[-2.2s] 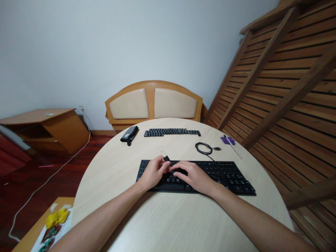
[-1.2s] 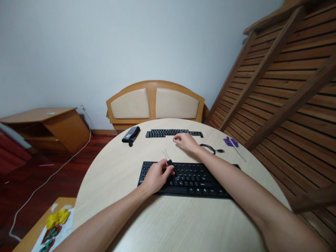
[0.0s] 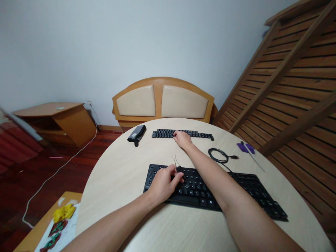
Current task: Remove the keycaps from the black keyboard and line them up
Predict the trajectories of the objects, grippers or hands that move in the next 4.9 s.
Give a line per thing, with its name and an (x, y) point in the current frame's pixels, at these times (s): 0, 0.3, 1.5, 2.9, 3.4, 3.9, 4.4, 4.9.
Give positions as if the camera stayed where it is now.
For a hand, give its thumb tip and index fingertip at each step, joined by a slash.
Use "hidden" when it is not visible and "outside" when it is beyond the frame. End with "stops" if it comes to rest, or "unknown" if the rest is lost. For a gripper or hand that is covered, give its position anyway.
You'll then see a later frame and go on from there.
black wire keycap puller: (179, 169) (179, 170) (179, 169) (186, 176) (184, 172) (181, 169) stops
black keycap: hidden hidden hidden hidden (186, 187) (186, 184) (187, 180) (186, 178)
left hand: (183, 173)/(179, 179) (183, 172)/(180, 178) (182, 172)/(181, 178) (187, 181)/(184, 184) (185, 177)/(182, 183) (185, 174)/(182, 179) stops
right hand: (174, 138)/(174, 135) (179, 142)/(177, 136) (190, 209)/(183, 174) (187, 191)/(186, 185) (187, 189)/(187, 186) (187, 189)/(186, 185) (188, 184)/(186, 179) (189, 184)/(186, 177)

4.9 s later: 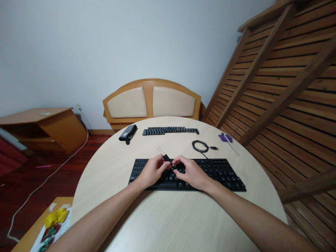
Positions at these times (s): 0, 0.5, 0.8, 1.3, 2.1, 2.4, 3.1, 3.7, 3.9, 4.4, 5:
black keycap: (173, 166) (172, 166) (173, 164) (175, 139) (167, 131) stops
right hand: (175, 171)/(173, 165) (175, 169)/(170, 166) (176, 167)/(173, 164) (177, 141)/(175, 139) (169, 134)/(168, 132) (169, 134)/(167, 132) (166, 134)/(164, 132) (166, 134)/(165, 132) (167, 134)/(165, 132) (171, 141)/(169, 138) (183, 188)/(175, 162)

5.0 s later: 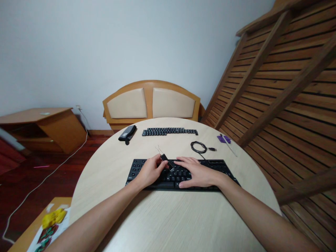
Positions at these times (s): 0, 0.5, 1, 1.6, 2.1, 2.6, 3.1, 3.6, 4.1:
black wire keycap puller: (163, 157) (167, 160) (172, 166) (170, 163) (167, 158) (167, 158) (169, 161) (165, 158) (164, 157)
left hand: (168, 161)/(167, 165) (169, 164)/(169, 170) (173, 170)/(172, 173) (171, 166)/(169, 173) (170, 163)/(169, 169) (170, 162)/(169, 169) (171, 164)/(170, 169) (170, 161)/(169, 167) (169, 161)/(168, 166)
right hand: (181, 188)/(174, 162) (177, 188)/(171, 167) (176, 185)/(174, 172) (173, 174)/(174, 173) (172, 176)/(172, 172) (171, 173)/(172, 170) (172, 168)/(172, 171) (172, 174)/(171, 168) (173, 173)/(171, 170)

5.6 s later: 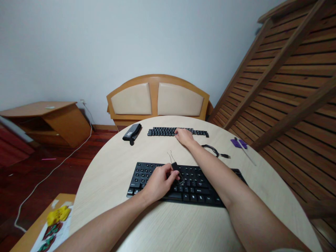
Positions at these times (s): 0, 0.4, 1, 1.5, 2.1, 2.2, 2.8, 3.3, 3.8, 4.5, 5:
black wire keycap puller: (175, 166) (175, 166) (177, 168) (177, 168) (179, 171) (179, 171) (181, 172) (179, 169) (177, 167) (176, 165) (175, 164)
left hand: (179, 171)/(178, 178) (178, 171)/(178, 177) (181, 172)/(180, 179) (182, 173)/(180, 180) (182, 177)/(181, 181) (183, 178)/(182, 182) (182, 178)/(179, 183) (181, 175)/(179, 182) (182, 173)/(182, 175) (180, 171)/(180, 177) (179, 170)/(178, 176)
right hand: (177, 135)/(175, 133) (177, 136)/(175, 133) (186, 170)/(181, 158) (185, 208)/(177, 172) (182, 206)/(178, 176) (181, 206)/(178, 178) (182, 189)/(182, 181) (183, 185)/(183, 183) (182, 184)/(182, 182) (183, 183)/(183, 179) (183, 182)/(183, 177)

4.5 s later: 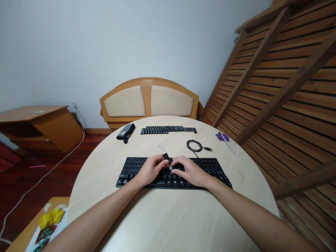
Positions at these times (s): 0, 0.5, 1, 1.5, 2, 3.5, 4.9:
black keycap: (171, 168) (171, 168) (169, 167) (172, 165) (172, 163) (177, 152) (170, 132)
right hand: (172, 171)/(172, 168) (172, 170)/(172, 166) (170, 171)/(168, 169) (172, 168)/(171, 167) (173, 164)/(170, 161) (178, 154)/(175, 151) (171, 133)/(170, 131)

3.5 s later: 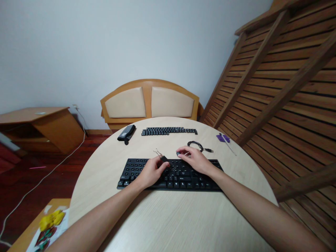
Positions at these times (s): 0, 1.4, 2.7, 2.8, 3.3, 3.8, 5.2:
black keyboard: (175, 174) (175, 174) (173, 175) (171, 174) stops
black keycap: (178, 153) (170, 133) stops
right hand: (179, 155)/(176, 152) (172, 134)/(170, 132) (182, 191)/(174, 166) (180, 191)/(172, 166) (175, 189)/(171, 169) (175, 188)/(173, 173) (173, 174)/(173, 173)

